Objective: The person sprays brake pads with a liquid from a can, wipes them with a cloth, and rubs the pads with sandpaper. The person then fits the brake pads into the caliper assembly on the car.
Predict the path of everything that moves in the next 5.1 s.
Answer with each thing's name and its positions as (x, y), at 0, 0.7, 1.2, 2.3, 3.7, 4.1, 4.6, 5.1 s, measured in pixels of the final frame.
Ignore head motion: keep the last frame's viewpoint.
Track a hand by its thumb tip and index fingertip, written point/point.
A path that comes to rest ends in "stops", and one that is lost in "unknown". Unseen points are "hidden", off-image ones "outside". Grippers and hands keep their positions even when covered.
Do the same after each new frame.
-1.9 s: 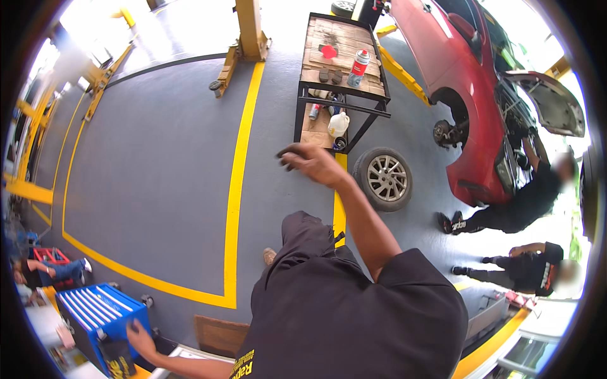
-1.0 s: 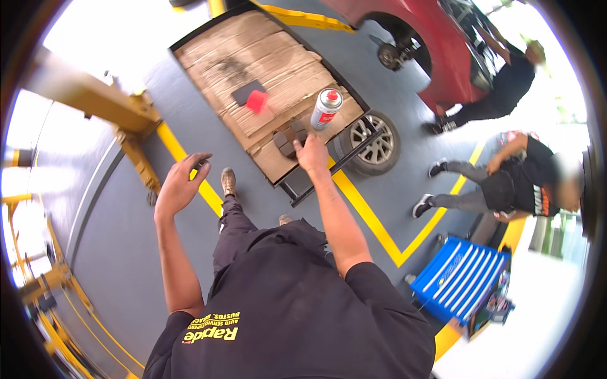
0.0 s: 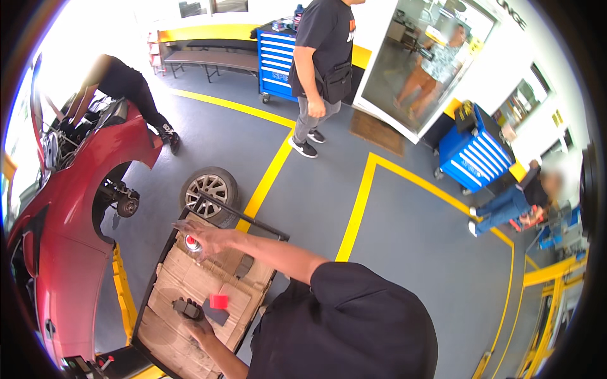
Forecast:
aerosol spray can: (195, 246) (213, 267) (228, 303) (237, 310) (232, 318) (234, 309) (236, 315) (222, 308)
dark brake pad: (188, 309) (173, 305) (201, 295) (201, 298) (199, 293) (199, 296) (200, 294) (198, 291)
left hand: (177, 308)/(180, 300) (160, 305)/(164, 295) (192, 293)/(203, 288) (190, 297)/(201, 290) (196, 294)/(196, 284) (189, 295)/(195, 287) (192, 292)/(197, 284) (184, 289)/(190, 282)
right hand: (194, 260)/(176, 227) (203, 261)/(207, 232) (227, 270)/(225, 260) (231, 292)/(229, 274) (209, 308)/(207, 281) (220, 286)/(217, 283) (218, 298)/(214, 283) (200, 298)/(201, 273)

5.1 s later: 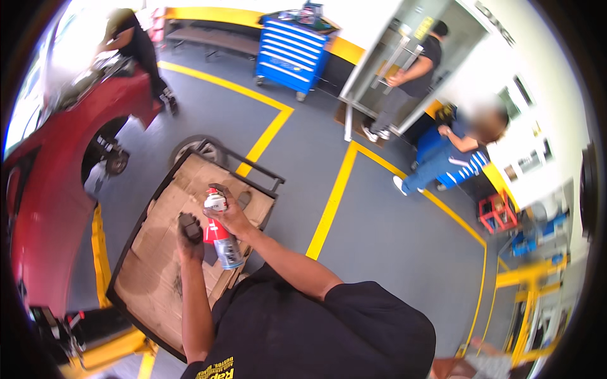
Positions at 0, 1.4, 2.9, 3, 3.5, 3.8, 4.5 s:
aerosol spray can: (222, 232) (215, 228) (208, 222) (208, 221) (210, 223) (207, 225) (206, 215)
dark brake pad: (191, 227) (187, 228) (184, 224) (183, 225) (178, 228) (182, 224) (184, 223)
left hand: (179, 219)/(187, 213) (177, 230)/(182, 219) (176, 226)/(181, 215) (174, 227)/(179, 216) (167, 230)/(170, 219) (171, 227)/(176, 216) (173, 223)/(178, 215)
right hand: (204, 213)/(209, 189) (212, 236)/(195, 220) (204, 231)/(191, 214) (204, 230)/(190, 214) (208, 235)/(191, 218) (204, 231)/(189, 213) (204, 226)/(190, 209)

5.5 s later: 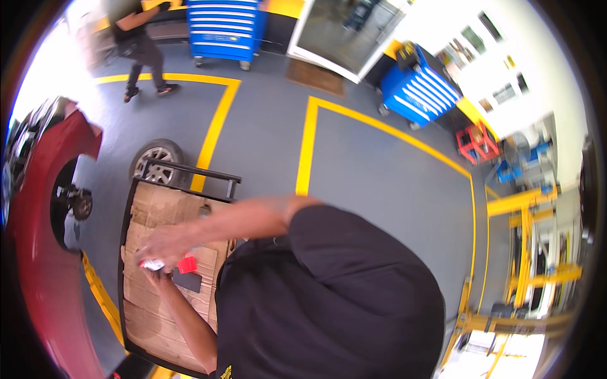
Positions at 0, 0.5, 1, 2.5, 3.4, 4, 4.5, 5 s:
aerosol spray can: (155, 262) (52, 288) (170, 251) (204, 220) (177, 234) (180, 238) (175, 241) (167, 251)
dark brake pad: (139, 259) (130, 256) (144, 247) (177, 226) (167, 240) (163, 244) (161, 246) (158, 259)
dark brake pad: (204, 212) (204, 212) (204, 212) (185, 226) (164, 236) (161, 241) (157, 243) (155, 256)
left hand: (138, 261)/(148, 253) (117, 247)/(120, 242) (124, 251)/(135, 239) (182, 220)/(181, 220) (158, 236)/(158, 225) (146, 236)/(151, 234) (146, 242)/(148, 233) (144, 256)/(143, 243)
right hand: (167, 277)/(139, 271) (72, 305)/(58, 307) (173, 262)/(151, 239) (199, 226)/(184, 207) (177, 242)/(159, 226) (182, 248)/(163, 234) (175, 250)/(156, 237) (170, 258)/(148, 249)

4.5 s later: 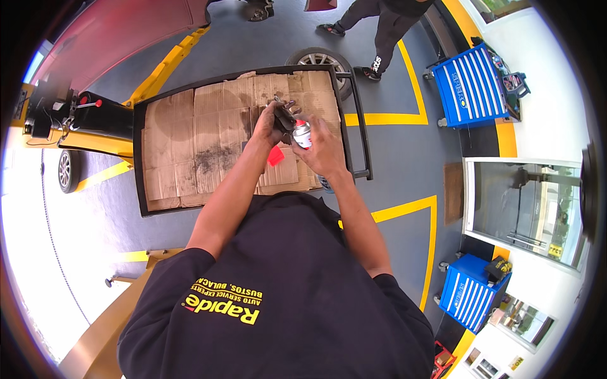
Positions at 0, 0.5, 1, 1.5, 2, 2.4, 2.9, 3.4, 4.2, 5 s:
aerosol spray can: (305, 140) (292, 134) (296, 135) (293, 138) (299, 137) (291, 146) (291, 147) (283, 145) (286, 134) (308, 149)
dark brake pad: (282, 118) (263, 117) (268, 117) (264, 122) (266, 116) (255, 122) (254, 121) (254, 124) (251, 122) (203, 108)
dark brake pad: (286, 116) (268, 115) (274, 113) (270, 121) (274, 119) (264, 116) (261, 117) (259, 126) (255, 124) (208, 106)
left hand: (280, 100)/(289, 100) (260, 100)/(274, 96) (261, 102)/(272, 103) (254, 102)/(270, 104) (266, 109)/(273, 108) (238, 106)/(262, 100) (241, 106)/(265, 101) (255, 108)/(267, 108) (256, 109)/(262, 108) (210, 112)/(208, 113)
right hand: (295, 143)/(302, 117) (284, 139)/(285, 110) (287, 140)/(292, 113) (284, 144)/(285, 116) (288, 143)/(291, 115) (285, 152)/(285, 125) (284, 155)/(280, 128) (278, 153)/(273, 126) (277, 140)/(275, 112) (313, 128)/(318, 118)

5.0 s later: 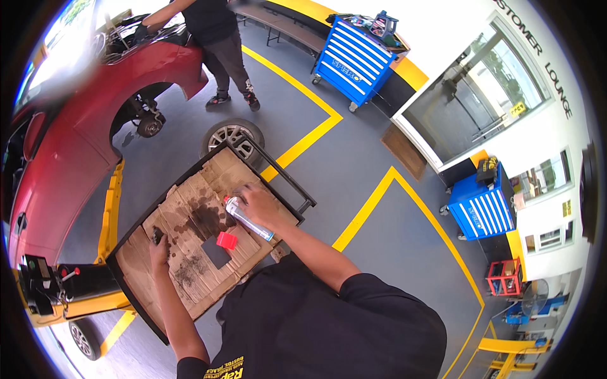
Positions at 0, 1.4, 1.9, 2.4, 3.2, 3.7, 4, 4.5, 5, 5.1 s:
aerosol spray can: (249, 219) (263, 218) stops
dark brake pad: (156, 236) hidden hidden (291, 175) hidden hidden (238, 220) (231, 209) (223, 198) (221, 194)
dark brake pad: (158, 234) hidden hidden (289, 174) hidden hidden hidden hidden hidden hidden
green and black cloth: hidden (389, 40) (389, 40) (388, 35) (326, 134) (256, 207) (220, 204) (215, 198) (218, 191) (218, 177)
left hand: (163, 236)/(163, 238) (198, 150)/(200, 158) (204, 153)/(213, 158) (262, 169)/(275, 166) (301, 162)/(283, 148) (243, 228)/(234, 215) (227, 227)/(227, 216) (209, 206)/(217, 195) (206, 196)/(214, 184) (207, 195)/(215, 182)
right hand: (240, 202)/(240, 192) (384, 89)/(383, 88) (384, 43)/(386, 43) (380, 40)/(381, 38) (319, 143)/(302, 134) (251, 212)/(234, 212) (219, 206)/(211, 211) (213, 194)/(206, 187) (213, 184)/(207, 176) (214, 173)/(210, 170)

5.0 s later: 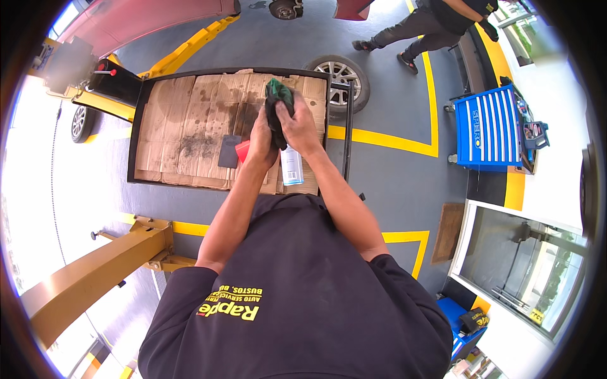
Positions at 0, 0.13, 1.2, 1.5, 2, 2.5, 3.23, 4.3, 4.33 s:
dark brake pad: (280, 118) (281, 114) (291, 125) (291, 124) (290, 121) (279, 121) (297, 138) hidden hidden
green and black cloth: (278, 109) (291, 98) (315, 125) (300, 116) (312, 96) (320, 111) (323, 109) (286, 126) (287, 125)
left hand: (266, 103)/(284, 100) (269, 103)/(287, 99) (281, 114)/(303, 103) (288, 114)/(299, 106) (309, 119)/(299, 99) (301, 114)/(300, 100) (293, 119)/(302, 113) (271, 123)/(291, 113) (273, 123)/(293, 113)
right hand: (281, 99)/(284, 88) (293, 91)/(294, 86) (317, 118)/(311, 110) (306, 112)/(311, 94) (318, 96)/(313, 87) (338, 96)/(324, 94) (319, 107)/(321, 99) (288, 122)/(294, 111) (290, 118)/(295, 108)

